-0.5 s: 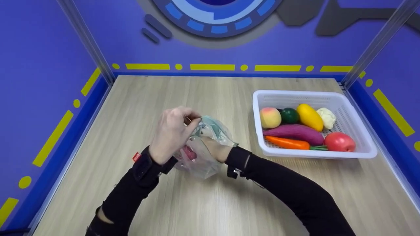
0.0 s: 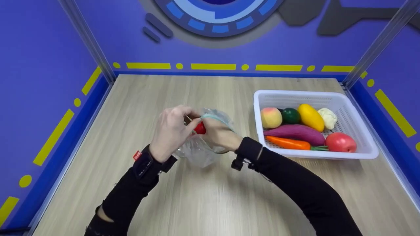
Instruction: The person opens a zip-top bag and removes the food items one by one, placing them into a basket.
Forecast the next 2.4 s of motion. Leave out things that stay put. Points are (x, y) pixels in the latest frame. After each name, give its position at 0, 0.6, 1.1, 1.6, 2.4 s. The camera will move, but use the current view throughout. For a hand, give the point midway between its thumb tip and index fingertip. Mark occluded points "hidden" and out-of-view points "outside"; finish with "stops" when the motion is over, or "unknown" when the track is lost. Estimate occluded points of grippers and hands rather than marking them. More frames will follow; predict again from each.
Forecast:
clear zip-top bag with green print: (205, 140) (217, 113) (225, 116) (221, 113) (215, 114)
red bell pepper: (199, 128) (211, 123) (222, 156) (260, 146) (280, 136)
left hand: (203, 121) (205, 129) (201, 134) (200, 136) (194, 143)
right hand: (198, 130) (205, 127) (218, 157) (255, 150) (277, 138)

